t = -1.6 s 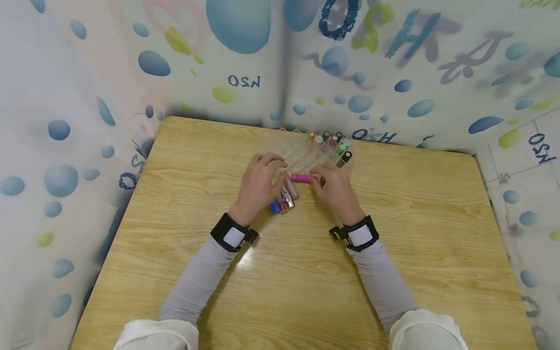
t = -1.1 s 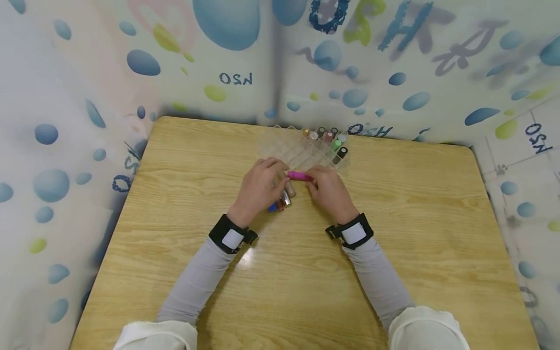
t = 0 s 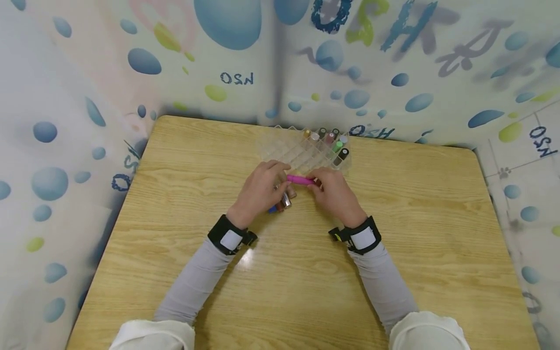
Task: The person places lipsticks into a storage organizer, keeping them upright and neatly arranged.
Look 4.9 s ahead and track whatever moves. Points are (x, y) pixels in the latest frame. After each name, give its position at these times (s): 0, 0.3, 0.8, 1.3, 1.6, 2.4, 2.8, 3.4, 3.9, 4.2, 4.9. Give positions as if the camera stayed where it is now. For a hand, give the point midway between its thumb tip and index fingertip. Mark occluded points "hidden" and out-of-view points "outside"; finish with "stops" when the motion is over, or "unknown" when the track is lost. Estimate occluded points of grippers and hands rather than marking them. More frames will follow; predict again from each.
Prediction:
bright pink lipstick: (300, 180) (299, 181) (300, 181) (303, 181) (303, 179) (302, 175) (303, 179) (308, 178) (312, 173) (319, 162) (325, 142)
left hand: (284, 176) (288, 179) (289, 181) (294, 184) (294, 184) (295, 181) (297, 184) (274, 162) (268, 159) stops
right hand: (302, 182) (301, 184) (302, 182) (302, 181) (301, 177) (304, 173) (299, 176) (305, 173) (309, 168) (318, 158) (324, 137)

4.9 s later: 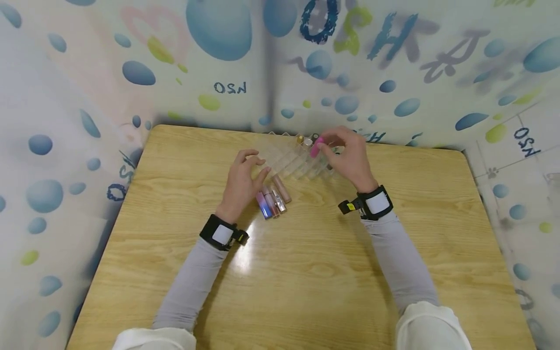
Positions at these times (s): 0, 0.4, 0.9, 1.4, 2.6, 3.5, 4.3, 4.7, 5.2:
left hand: (262, 166) (262, 166) (262, 166) (262, 167) (261, 167) (263, 172) (268, 176) (271, 178) (280, 188)
right hand: (315, 142) (314, 141) (312, 145) (310, 148) (312, 147) (289, 176) (281, 193) (287, 195) (287, 191)

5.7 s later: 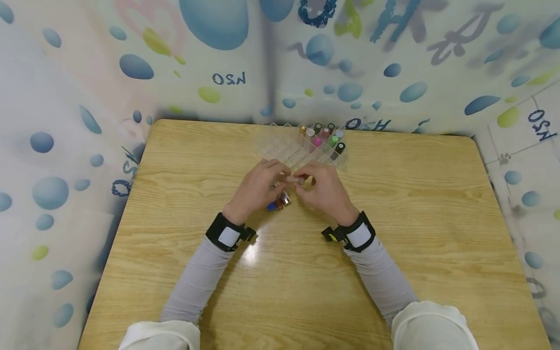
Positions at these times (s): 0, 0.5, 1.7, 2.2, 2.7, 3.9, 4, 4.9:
beige lipstick with white end label: (294, 179) (295, 179) (296, 177) (294, 174) (294, 175) (300, 168) (301, 168) (320, 146)
left hand: (284, 180) (289, 180) (291, 178) (290, 177) (292, 176) (276, 164) (272, 162) (268, 164)
right hand: (289, 182) (289, 180) (288, 176) (289, 174) (289, 176) (296, 168) (298, 168) (319, 144)

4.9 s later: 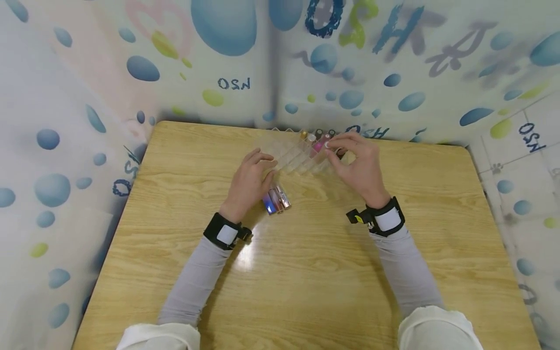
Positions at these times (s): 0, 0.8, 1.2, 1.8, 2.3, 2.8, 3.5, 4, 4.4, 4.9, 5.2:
shiny silver and rose-gold lipstick: (283, 197) (283, 197) (283, 197) (283, 197) (283, 197) (283, 197) (283, 197) (283, 197) (283, 195) (291, 192) (296, 190)
left hand: (270, 167) (271, 167) (271, 167) (271, 167) (271, 167) (271, 167) (273, 168) (272, 167) (273, 170) (277, 174) (281, 177)
right hand: (322, 149) (327, 141) (327, 146) (323, 150) (321, 152) (321, 152) (313, 164) (288, 186) (279, 199) (288, 195) (293, 192)

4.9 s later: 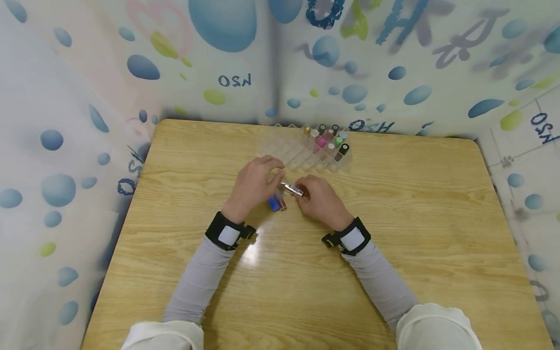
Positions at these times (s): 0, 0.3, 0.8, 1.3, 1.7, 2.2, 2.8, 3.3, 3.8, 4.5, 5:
shiny silver and rose-gold lipstick: (294, 190) (299, 187) (303, 182) (305, 179) (305, 178) (303, 178) (309, 175) (331, 159) (340, 152) stops
slim pale pink lipstick with copper end: (281, 199) (281, 199) (281, 199) (289, 201) (293, 197) (299, 192) (307, 187) (305, 182) stops
left hand: (279, 172) (283, 174) (289, 180) (292, 180) (293, 181) (297, 182) (300, 181) (275, 163) stops
right hand: (291, 193) (296, 189) (302, 183) (303, 180) (302, 179) (300, 177) (306, 175) (326, 159) (338, 150) (337, 144) (336, 149)

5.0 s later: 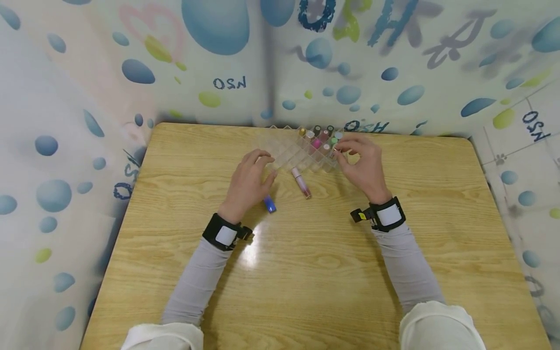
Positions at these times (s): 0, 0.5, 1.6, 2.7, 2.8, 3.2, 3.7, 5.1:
left hand: (270, 168) (270, 168) (270, 167) (271, 167) (271, 167) (273, 167) (282, 171) (291, 182)
right hand: (331, 150) (329, 155) (327, 158) (301, 180) (298, 184) (298, 190) (302, 183) (294, 184)

